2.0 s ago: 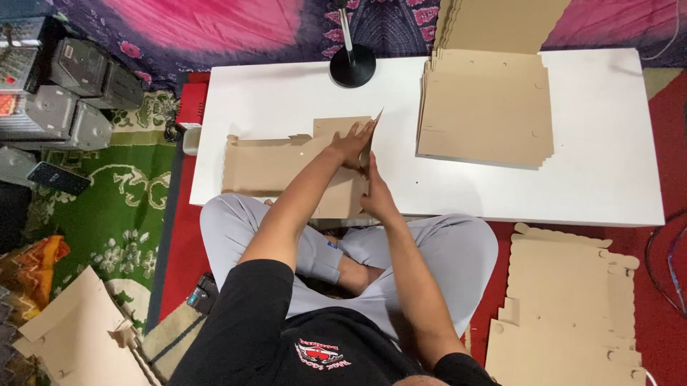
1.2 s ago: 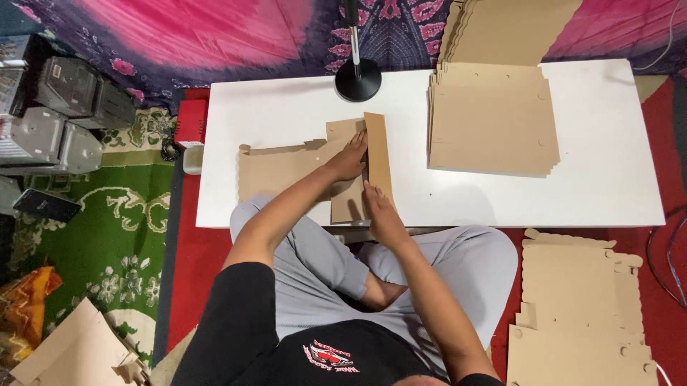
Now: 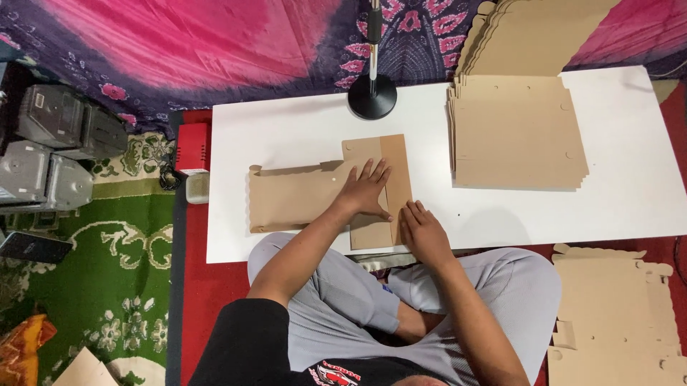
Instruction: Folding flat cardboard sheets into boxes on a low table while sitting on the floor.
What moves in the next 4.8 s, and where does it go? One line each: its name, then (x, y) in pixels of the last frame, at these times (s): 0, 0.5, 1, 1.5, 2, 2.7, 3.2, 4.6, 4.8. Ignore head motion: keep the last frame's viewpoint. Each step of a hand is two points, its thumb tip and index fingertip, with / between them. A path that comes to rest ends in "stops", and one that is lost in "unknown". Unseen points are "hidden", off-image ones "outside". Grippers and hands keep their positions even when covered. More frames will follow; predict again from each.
right hand: (403, 224)/(403, 206) (395, 219)/(399, 199) (390, 189)/(395, 169) (389, 186)/(394, 164) (399, 231)/(405, 208) (391, 175)/(396, 156) (391, 200)/(400, 179) (389, 170)/(392, 150) (386, 167)/(389, 148)

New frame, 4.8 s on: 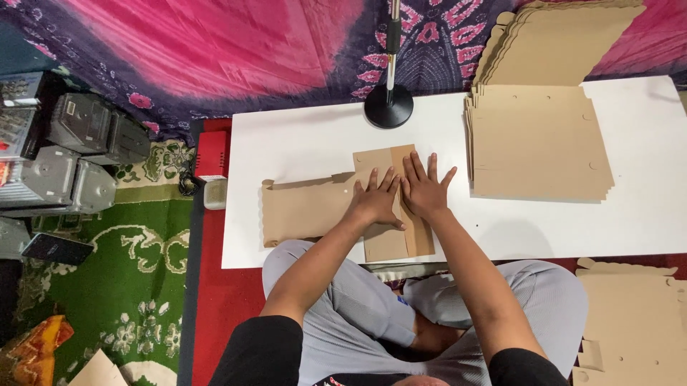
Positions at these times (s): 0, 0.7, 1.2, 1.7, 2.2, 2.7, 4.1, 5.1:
partly folded brown cardboard box blank: (345, 205) (344, 209) (346, 213) (344, 200) (339, 200) (348, 203) (477, 139) (439, 169)
left hand: (405, 230)/(397, 178) (407, 235)/(399, 181) (404, 230)/(397, 202) (399, 234)/(396, 204) (410, 238)/(400, 212) (400, 267)/(409, 230) (439, 271)/(459, 267) (353, 201)/(378, 187)
right hand: (403, 177)/(406, 158) (418, 238)/(419, 215) (417, 239)/(420, 221) (416, 241)/(414, 226) (428, 227)/(431, 212) (427, 229)/(433, 212) (515, 245)/(535, 208) (445, 223)/(477, 204)

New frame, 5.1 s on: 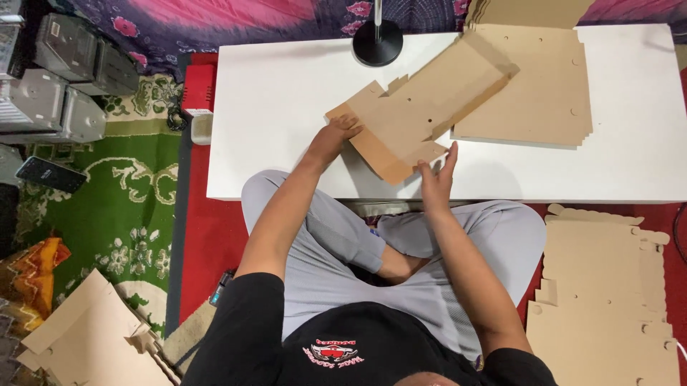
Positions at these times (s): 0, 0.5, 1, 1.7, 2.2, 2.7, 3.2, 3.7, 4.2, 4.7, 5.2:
partly folded brown cardboard box blank: (421, 110) (427, 159) (429, 142) (434, 144) (429, 144) (430, 141) (430, 141) (431, 140) (433, 144) (438, 151) (437, 150)
left hand: (338, 143)/(362, 129) (358, 134)/(369, 128) (369, 128)/(366, 109) (375, 160)/(364, 137) (381, 112)/(369, 91) (368, 145)/(368, 123) (362, 150)/(367, 127) (362, 148)/(366, 126) (357, 143)/(360, 121) (362, 149)/(359, 121) (361, 149)/(358, 122)
right hand: (420, 161)/(453, 145) (385, 178)/(383, 157) (382, 147)/(384, 126) stops

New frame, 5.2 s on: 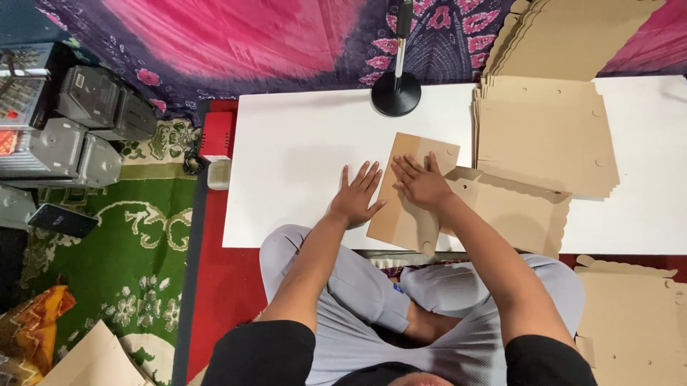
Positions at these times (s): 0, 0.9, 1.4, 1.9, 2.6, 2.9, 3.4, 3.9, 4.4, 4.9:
left hand: (386, 202)/(382, 174) (388, 202)/(390, 180) (388, 202)/(391, 179) (384, 197)/(390, 179) (385, 197)/(392, 178) (387, 200)/(391, 180) (389, 197)/(391, 176) (404, 174)/(399, 152) (381, 230)/(384, 207) (388, 230)/(389, 197)
right hand: (395, 184)/(392, 166) (399, 169)/(395, 154) (396, 168)/(392, 152) (396, 206)/(391, 189) (384, 249)/(378, 231) (395, 228)/(390, 209) (398, 220)/(398, 199) stops

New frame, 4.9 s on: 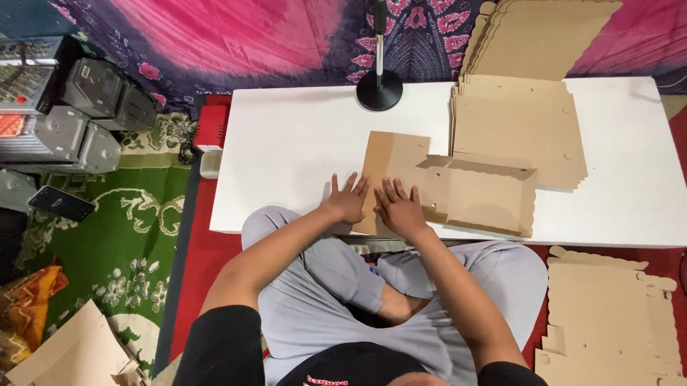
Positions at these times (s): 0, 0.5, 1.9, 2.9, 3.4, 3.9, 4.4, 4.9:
partly folded brown cardboard box blank: (438, 191) (436, 190) (436, 192) (453, 187) (452, 184) (450, 186) stops
left hand: (365, 215)/(368, 184) (361, 193)/(375, 154) (362, 172)/(366, 150) (366, 200)/(364, 160) (367, 193)/(360, 155) stops
right hand: (376, 207)/(376, 190) (375, 206)/(376, 190) (376, 208)/(375, 190) (388, 192)/(391, 182) (374, 199)/(370, 186) (381, 175)/(377, 155) (383, 179)/(377, 160) (379, 190)/(373, 176)

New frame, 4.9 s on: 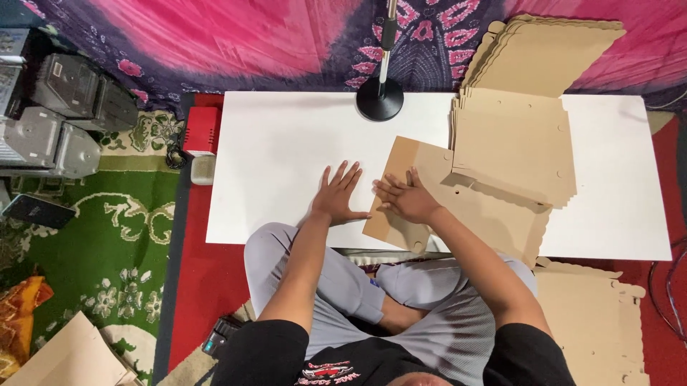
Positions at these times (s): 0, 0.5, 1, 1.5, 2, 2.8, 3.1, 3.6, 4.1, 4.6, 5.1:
right hand: (382, 205)/(375, 189) (382, 214)/(373, 198) (383, 205)/(377, 187) (387, 183)/(385, 166) (380, 213)/(373, 202) (382, 212)/(373, 204) (385, 187)/(381, 172) (373, 212)/(372, 209) (377, 188)/(383, 186) (372, 206)/(379, 203) (373, 205)/(378, 203)

